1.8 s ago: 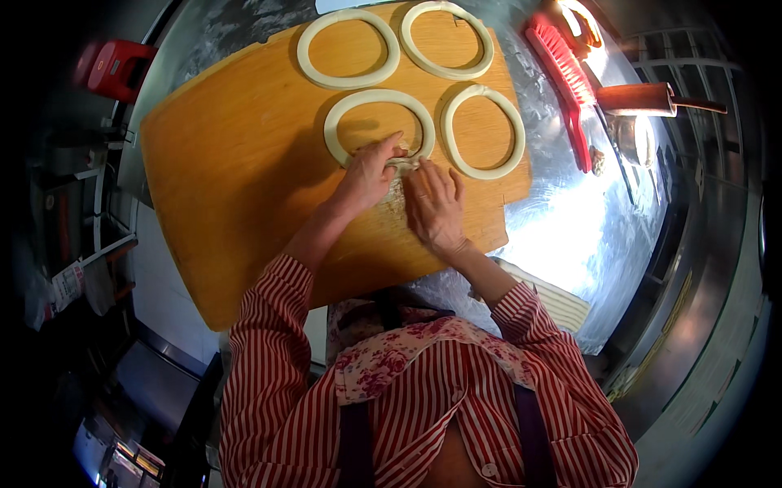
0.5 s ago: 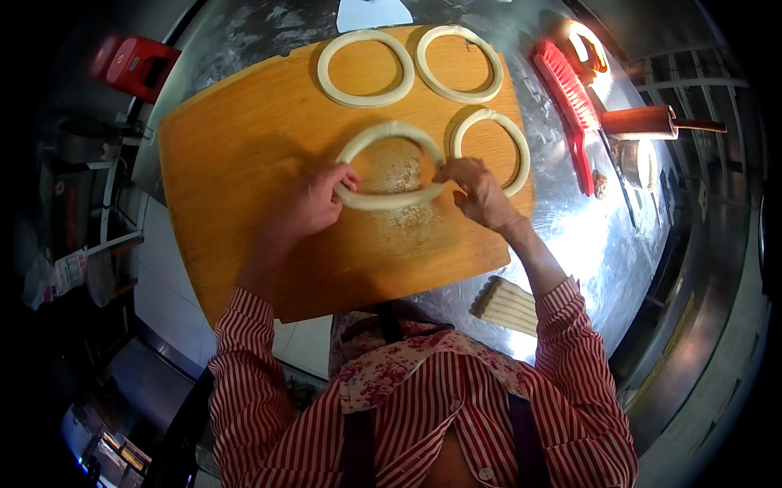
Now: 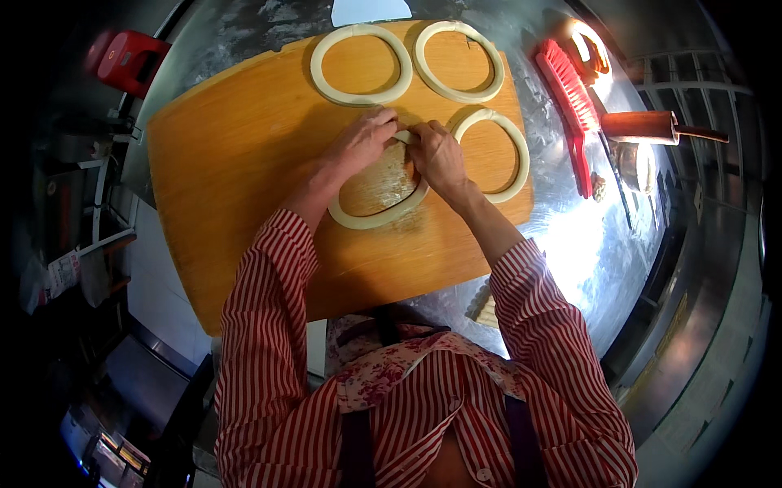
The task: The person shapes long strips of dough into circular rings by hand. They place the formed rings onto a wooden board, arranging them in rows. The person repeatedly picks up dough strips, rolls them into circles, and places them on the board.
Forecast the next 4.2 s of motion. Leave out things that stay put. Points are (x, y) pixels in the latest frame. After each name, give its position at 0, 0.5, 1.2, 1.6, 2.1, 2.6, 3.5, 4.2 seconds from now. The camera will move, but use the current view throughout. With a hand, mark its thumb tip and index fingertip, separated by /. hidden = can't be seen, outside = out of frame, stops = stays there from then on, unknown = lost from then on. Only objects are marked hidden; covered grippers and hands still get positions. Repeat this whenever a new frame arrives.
pale dough ring: (374, 221) (378, 210) (378, 220) (371, 221) (371, 220) (372, 216) (379, 215) (391, 210)
left hand: (390, 140)/(400, 125) (384, 198)/(387, 178) (363, 207)/(350, 188) (334, 189)/(323, 177) (350, 160)/(342, 141) (350, 149)/(345, 130) (382, 131)/(389, 118) (357, 150)/(350, 125)
right hand: (415, 148)/(417, 137) (376, 233)/(372, 217) (392, 187)/(378, 162) (355, 158)/(342, 144) (379, 145)/(374, 125) (374, 139)/(373, 121) (410, 144)/(410, 124) (418, 205)/(415, 182)

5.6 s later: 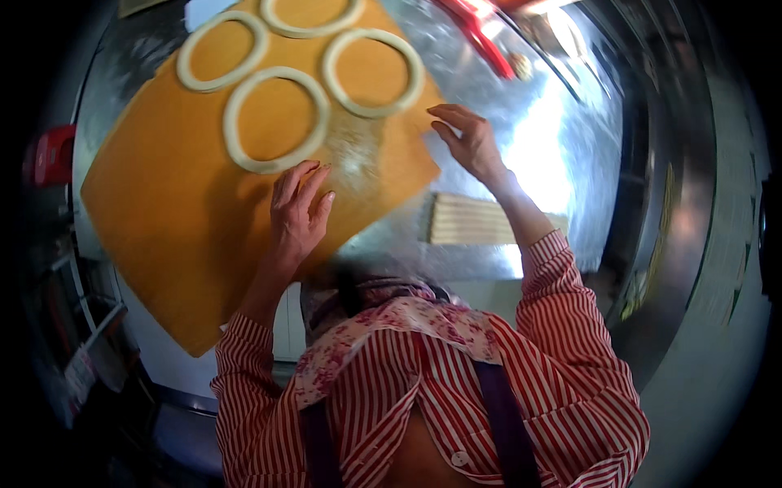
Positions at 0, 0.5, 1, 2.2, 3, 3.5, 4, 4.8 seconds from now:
pale dough strip: (495, 240) (468, 211) (482, 220) (443, 248) (280, 91) (266, 90) (270, 85) (272, 85)
left hand: (335, 199)/(333, 171) (423, 225)/(428, 195) (393, 222)/(394, 193) (351, 228)/(350, 217) (269, 178)/(253, 176) (247, 147)/(237, 129) (302, 182)/(306, 168) (300, 154)/(301, 147)
right hand: (436, 133)/(433, 118) (440, 228)/(453, 200) (476, 224)/(489, 201) (501, 243)/(504, 231) (358, 128)/(379, 122) (346, 111)/(357, 102) (347, 154)/(335, 146) (315, 158)/(315, 137)

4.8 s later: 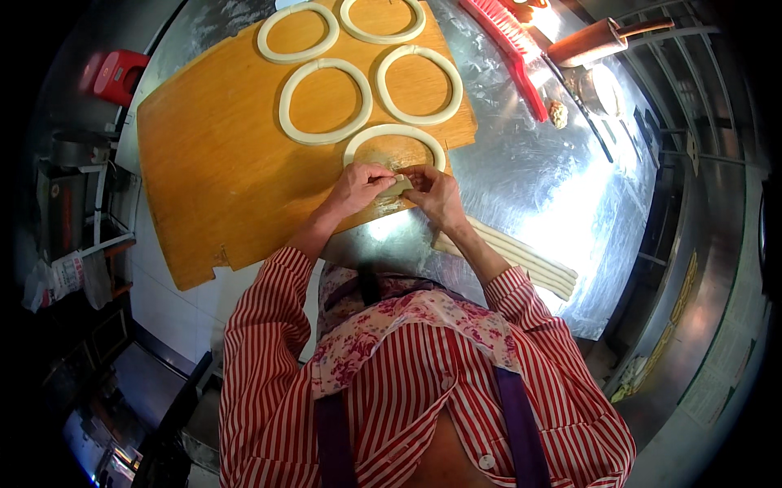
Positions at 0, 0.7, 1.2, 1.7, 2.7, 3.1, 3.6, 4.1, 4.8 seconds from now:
left hand: (392, 185)/(392, 178) (413, 196)/(409, 187) (396, 196)/(396, 186) (400, 193)/(400, 187) (403, 196)/(401, 192) (395, 202)/(398, 188) (402, 210)/(402, 198) (403, 199)/(402, 192) (398, 206)/(401, 195)
right hand: (404, 191)/(406, 173) (424, 194)/(422, 181) (423, 196)/(417, 186) (419, 190)/(418, 182) (418, 201)/(413, 189) (411, 203)/(411, 192) (426, 210)/(420, 198) (420, 197)/(416, 193) (421, 206)/(420, 195)

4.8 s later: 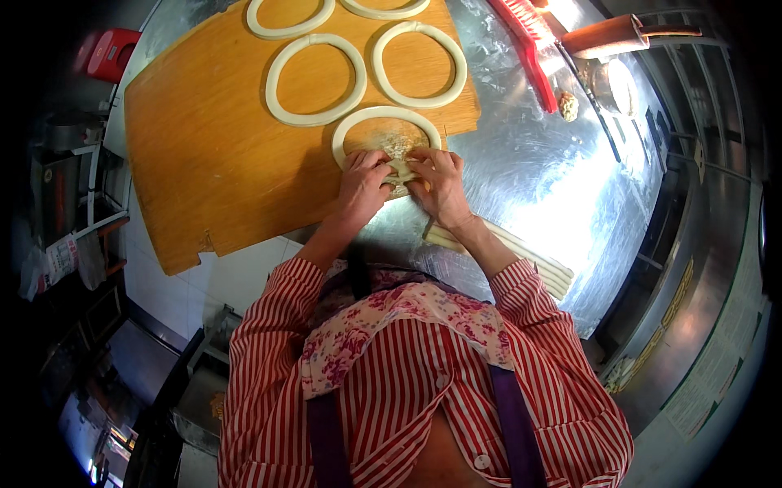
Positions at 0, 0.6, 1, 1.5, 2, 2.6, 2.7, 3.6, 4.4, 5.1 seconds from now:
pale dough strip: (385, 112) (386, 112) (387, 112) (388, 112) (385, 113) (387, 106) (393, 101) (398, 200) (404, 202) (392, 207)
left hand: (387, 184)/(390, 172) (384, 178)/(399, 146) (402, 177)/(405, 154) (406, 178)/(408, 159) (407, 222)/(420, 192) (353, 144)/(351, 126) (344, 152)/(345, 131) (374, 215)/(378, 202) (395, 215)/(402, 197) (386, 137)/(385, 116)
right hand: (411, 184)/(410, 173) (403, 189)/(400, 178) (441, 203)/(434, 177) (452, 193)/(446, 171) (435, 146)/(442, 134) (425, 135)/(422, 131) (436, 140)/(432, 126) (434, 193)/(417, 185) (427, 154)/(436, 138) (409, 139)/(415, 125)

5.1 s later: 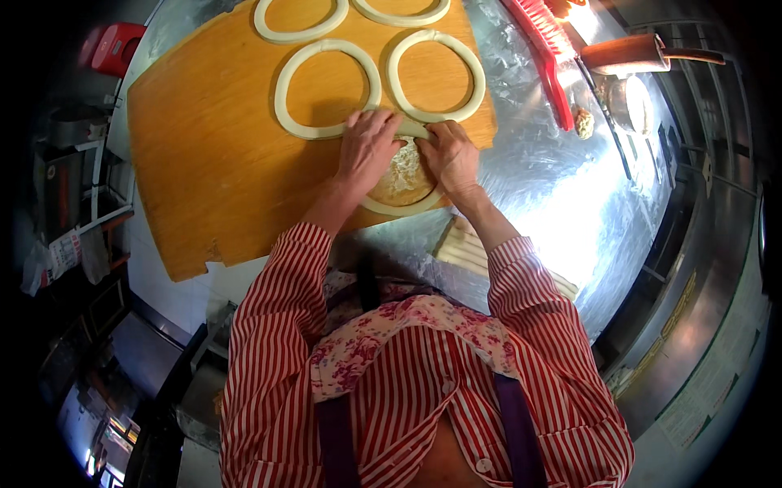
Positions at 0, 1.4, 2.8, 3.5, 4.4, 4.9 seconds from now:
pale dough strip: (402, 211) (412, 208) (344, 142) stops
pale dough strip: (481, 271) (481, 271) (492, 230) (482, 243) (384, 181) outside
left hand: (398, 140)/(399, 119) (368, 146)/(361, 133) (431, 249)/(450, 223) (406, 237)/(416, 206) (326, 167)/(322, 157) (174, 52)/(168, 52)
right hand: (421, 142)/(428, 128) (365, 209)/(367, 190) (477, 259)/(501, 240) (496, 273)/(515, 258) (511, 237)/(510, 229) (249, 9)/(258, 10)

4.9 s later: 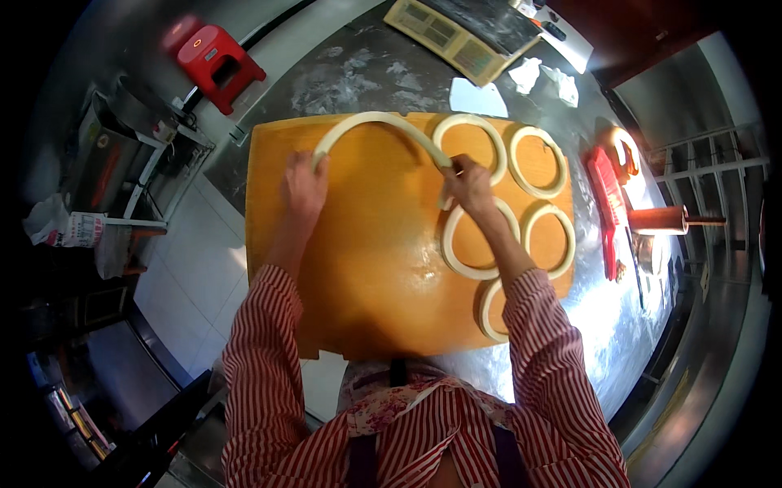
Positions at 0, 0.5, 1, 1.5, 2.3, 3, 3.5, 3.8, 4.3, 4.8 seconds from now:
pale dough strip: (379, 116) (322, 138) (303, 160) (280, 168) (327, 116) (336, 116) (352, 78) (359, 76) (370, 75) (366, 75)
left hand: (326, 162)/(312, 152) (284, 227)/(274, 201) (268, 251)/(257, 238) (267, 250)/(255, 241) (285, 200)/(275, 189) (298, 148)/(289, 136) (299, 150)/(285, 137) (333, 140)/(319, 125) (350, 196)/(361, 179) (383, 174)/(384, 161)
right hand: (444, 168)/(448, 170) (419, 151)/(419, 141) (282, 235)/(269, 233) (350, 144)/(340, 132) (387, 109)/(382, 101) (413, 133)/(415, 127) (427, 130)/(438, 131) (424, 114)/(431, 111) (440, 183)/(423, 167) (396, 179)/(396, 154)

